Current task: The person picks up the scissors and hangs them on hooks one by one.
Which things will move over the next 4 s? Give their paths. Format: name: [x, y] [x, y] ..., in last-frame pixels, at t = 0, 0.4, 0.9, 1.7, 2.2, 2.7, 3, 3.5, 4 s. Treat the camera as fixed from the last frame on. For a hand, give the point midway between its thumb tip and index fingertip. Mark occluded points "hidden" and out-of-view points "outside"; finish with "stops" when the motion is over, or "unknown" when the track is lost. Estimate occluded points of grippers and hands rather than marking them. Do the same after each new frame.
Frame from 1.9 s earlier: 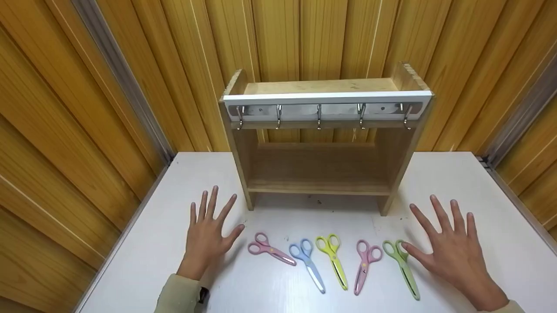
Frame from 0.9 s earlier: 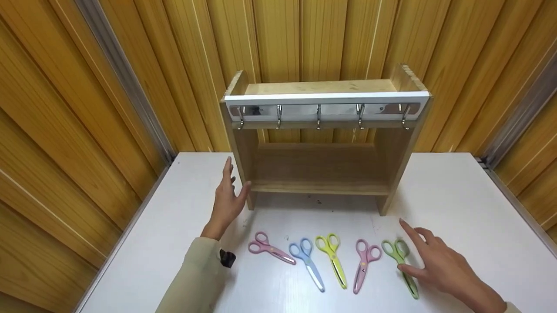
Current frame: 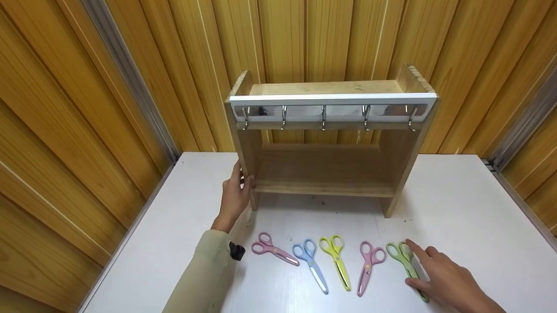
green scissors: [408, 265] [412, 261] [413, 260] [419, 245] [423, 225] [422, 209] [421, 200] [420, 183] [415, 164]
right hand: [411, 267] [421, 271] [422, 271] [432, 258] [437, 238] [438, 221] [437, 212] [435, 194] [429, 173]

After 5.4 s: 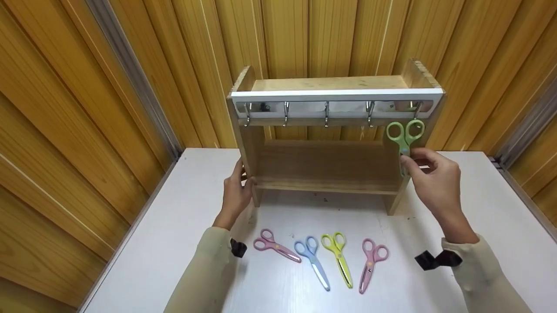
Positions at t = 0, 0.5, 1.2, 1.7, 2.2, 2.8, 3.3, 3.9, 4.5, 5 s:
pink scissors: [370, 263] [370, 263] [370, 263] [370, 263] [370, 263] [370, 263] [370, 263] [370, 263] [370, 263] [385, 261]
right hand: [408, 158] [408, 159] [413, 162] [413, 161] [413, 162] [424, 177] [406, 208] [378, 243] [368, 260] [386, 256]

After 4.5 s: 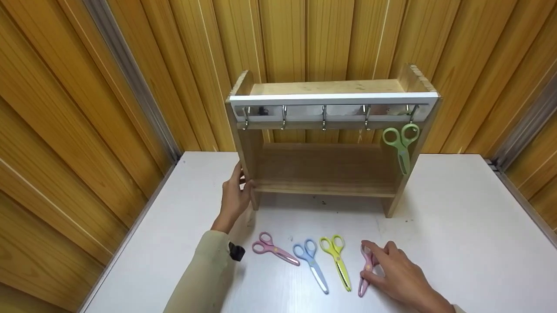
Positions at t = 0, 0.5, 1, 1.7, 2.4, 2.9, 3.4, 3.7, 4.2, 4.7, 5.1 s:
pink scissors: [368, 266] [383, 263] [391, 256] [393, 253] [392, 253] [391, 253] [390, 252] [390, 252] [391, 241] [387, 212] [381, 193]
right hand: [366, 263] [385, 259] [402, 267] [405, 267] [405, 266] [405, 266] [404, 265] [404, 265] [406, 253] [400, 223] [394, 203]

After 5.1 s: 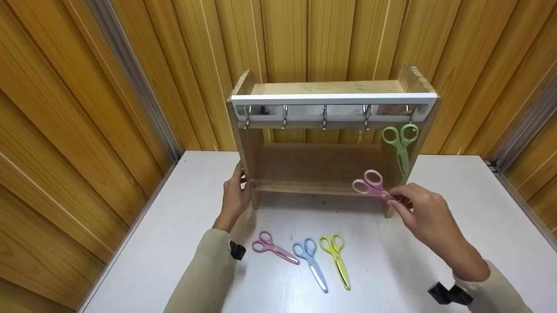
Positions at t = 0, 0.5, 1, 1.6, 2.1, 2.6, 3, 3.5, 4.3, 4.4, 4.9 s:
pink scissors: [380, 192] [371, 171] [365, 152] stops
right hand: [393, 203] [383, 183] [374, 164] [364, 160] [364, 160] [365, 160] [366, 160] [369, 159] [364, 192] [362, 199] [353, 225]

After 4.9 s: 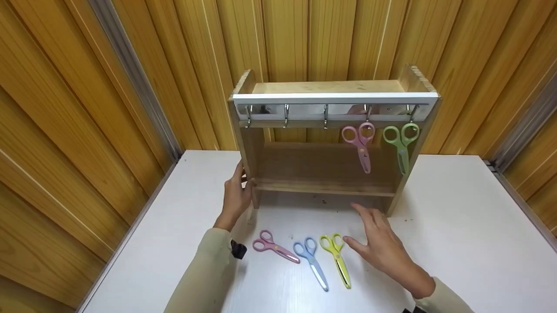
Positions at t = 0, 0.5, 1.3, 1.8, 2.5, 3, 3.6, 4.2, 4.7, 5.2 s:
yellow scissors: [337, 257] [337, 257] [340, 254] [348, 253] [348, 253] [348, 253] [349, 249] [347, 239] [342, 219] [333, 197]
right hand: [353, 224] [344, 252] [356, 265] [366, 264] [367, 265] [366, 265] [370, 262] [368, 251] [362, 233] [351, 212]

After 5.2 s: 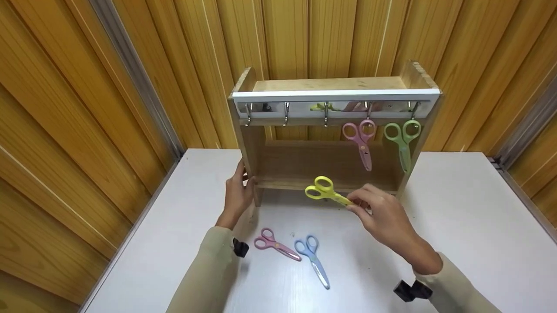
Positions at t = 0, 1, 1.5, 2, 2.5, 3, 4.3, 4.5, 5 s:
yellow scissors: [333, 196] [319, 156] [319, 148] [320, 147] stops
right hand: [352, 210] [330, 176] [327, 167] [326, 165] [326, 164] [330, 167] [334, 190] [334, 200] [330, 227]

